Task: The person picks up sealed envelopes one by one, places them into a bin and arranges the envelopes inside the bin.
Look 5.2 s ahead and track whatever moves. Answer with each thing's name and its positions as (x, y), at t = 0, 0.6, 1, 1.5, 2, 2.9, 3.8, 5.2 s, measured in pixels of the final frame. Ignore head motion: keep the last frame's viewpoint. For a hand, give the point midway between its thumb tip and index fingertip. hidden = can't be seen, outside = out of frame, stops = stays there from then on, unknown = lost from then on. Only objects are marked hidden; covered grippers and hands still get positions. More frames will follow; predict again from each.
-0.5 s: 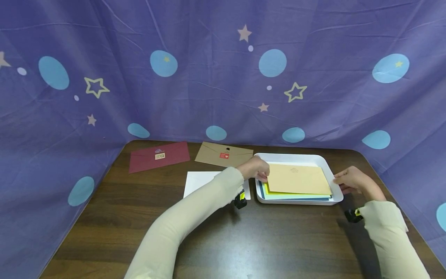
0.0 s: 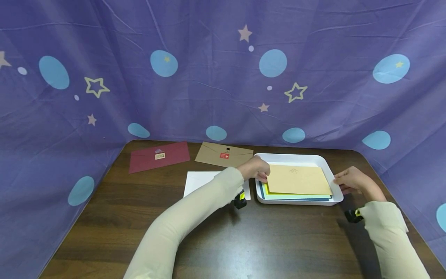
left hand: (259, 171) (258, 169) (255, 167) (257, 170) (249, 169) (224, 166) (203, 170) (190, 177)

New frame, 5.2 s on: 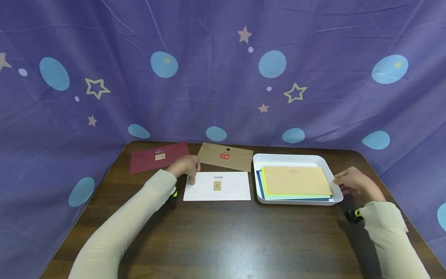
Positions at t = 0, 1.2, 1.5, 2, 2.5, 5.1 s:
white envelope with tan stamp: (217, 186) (218, 186) (218, 185) (218, 185) (220, 181) (223, 177)

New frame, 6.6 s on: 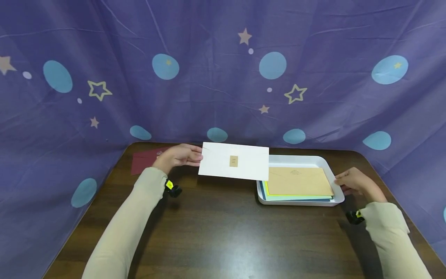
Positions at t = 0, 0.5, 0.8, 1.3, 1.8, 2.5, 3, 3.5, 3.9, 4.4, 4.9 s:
white envelope with tan stamp: (234, 161) (241, 166) (244, 168) (249, 172) (258, 175) (269, 176) (271, 176) (273, 177) (276, 175) (283, 176) (288, 175)
left hand: (199, 156) (207, 157) (210, 157) (217, 158) (226, 162) (237, 166) (240, 167) (242, 167) (244, 167) (250, 167) (255, 166)

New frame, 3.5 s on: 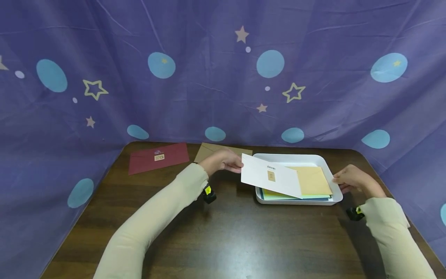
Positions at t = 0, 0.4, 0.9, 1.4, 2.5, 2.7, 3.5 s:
white envelope with tan stamp: (271, 176) (274, 175) (281, 175) (286, 174) (292, 175) (293, 176) (295, 178)
left hand: (240, 167) (242, 166) (248, 167) (253, 166) (252, 162) (252, 163) (261, 176)

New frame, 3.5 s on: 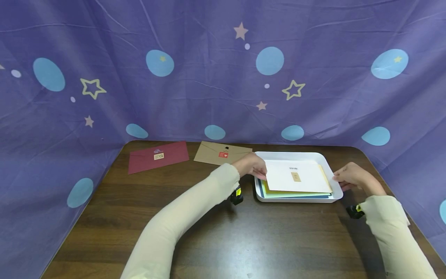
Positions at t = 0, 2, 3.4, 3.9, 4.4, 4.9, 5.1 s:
left hand: (261, 174) (260, 174) (257, 171) (257, 166) (244, 156) (227, 147) (223, 145)

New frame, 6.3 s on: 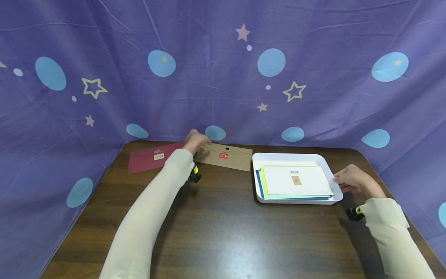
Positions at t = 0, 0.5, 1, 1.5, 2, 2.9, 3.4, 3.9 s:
left hand: (201, 141) (199, 144) (196, 147) (197, 150) (197, 153) stops

